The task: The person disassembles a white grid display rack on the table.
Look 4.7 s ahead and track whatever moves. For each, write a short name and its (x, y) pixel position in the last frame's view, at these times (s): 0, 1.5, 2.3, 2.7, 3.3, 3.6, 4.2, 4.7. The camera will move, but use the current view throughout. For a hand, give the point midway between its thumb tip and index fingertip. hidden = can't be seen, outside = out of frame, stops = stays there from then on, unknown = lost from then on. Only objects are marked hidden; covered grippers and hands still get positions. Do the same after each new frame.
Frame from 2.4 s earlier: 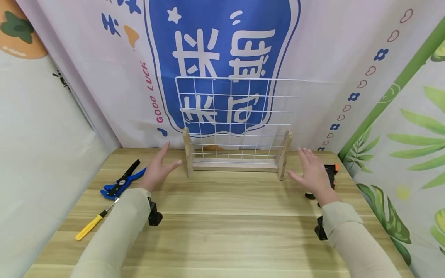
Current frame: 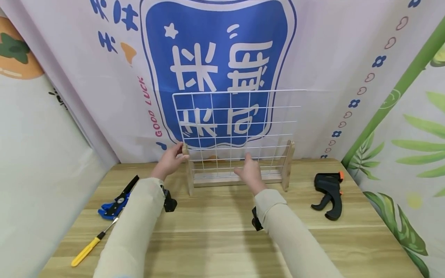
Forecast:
white wire grid panel: (238, 137) (242, 151) (244, 157) (244, 160) (242, 164) (242, 166) (242, 171) (241, 174)
wooden rack base: (238, 178) (242, 193) (244, 200) (245, 202) (243, 208) (243, 210) (243, 215) (242, 219)
left hand: (180, 148) (183, 174) (185, 187) (184, 190) (180, 201) (179, 199) (177, 205) (175, 208)
right hand: (234, 163) (235, 170) (237, 175) (237, 179) (235, 185) (235, 188) (234, 194) (234, 198)

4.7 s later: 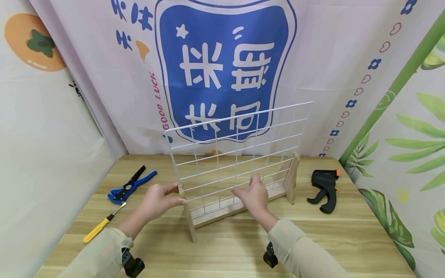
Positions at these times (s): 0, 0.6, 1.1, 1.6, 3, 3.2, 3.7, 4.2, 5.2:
white wire grid panel: (241, 164) (241, 164) (241, 157) (240, 156) (240, 150) (239, 149) (240, 146) (239, 144) (239, 140)
right hand: (234, 187) (234, 186) (234, 182) (234, 181) (235, 177) (235, 176) (235, 175) (235, 173) (235, 170)

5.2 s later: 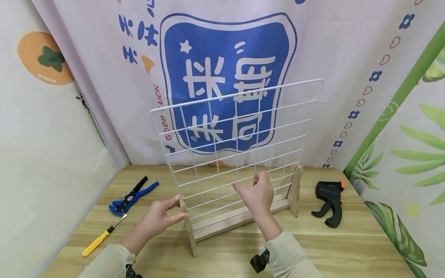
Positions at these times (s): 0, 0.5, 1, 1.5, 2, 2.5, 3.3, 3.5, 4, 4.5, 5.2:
white wire grid panel: (241, 151) (241, 148) (241, 145) (241, 141) (241, 136) (240, 133) (236, 127) (234, 126) (230, 124) (230, 125) (246, 134)
right hand: (237, 182) (237, 180) (237, 177) (238, 175) (238, 172) (238, 170) (236, 165) (236, 165) (235, 163) (236, 165) (243, 170)

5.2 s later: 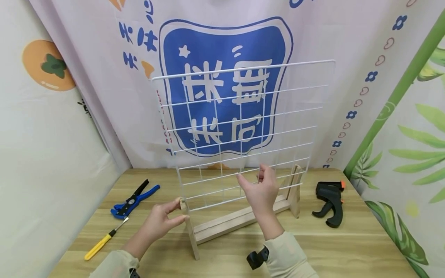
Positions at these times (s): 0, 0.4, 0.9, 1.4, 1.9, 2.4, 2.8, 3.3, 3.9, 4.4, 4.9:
white wire grid panel: (245, 136) (253, 142) (272, 150) (280, 160) (283, 173) (283, 178) (279, 184) (271, 191) (265, 197) stops
wooden rack base: (243, 220) (243, 219) (239, 219) (229, 218) (220, 212) (200, 209) (190, 204) (184, 202) (178, 203) (172, 203) (172, 203)
left hand: (181, 208) (181, 207) (179, 207) (167, 207) (154, 205) (135, 208) (127, 208) (126, 214) (116, 220) (111, 219) (111, 218)
right hand: (242, 171) (251, 174) (264, 180) (274, 186) (280, 196) (280, 198) (275, 202) (266, 208) (260, 212) stops

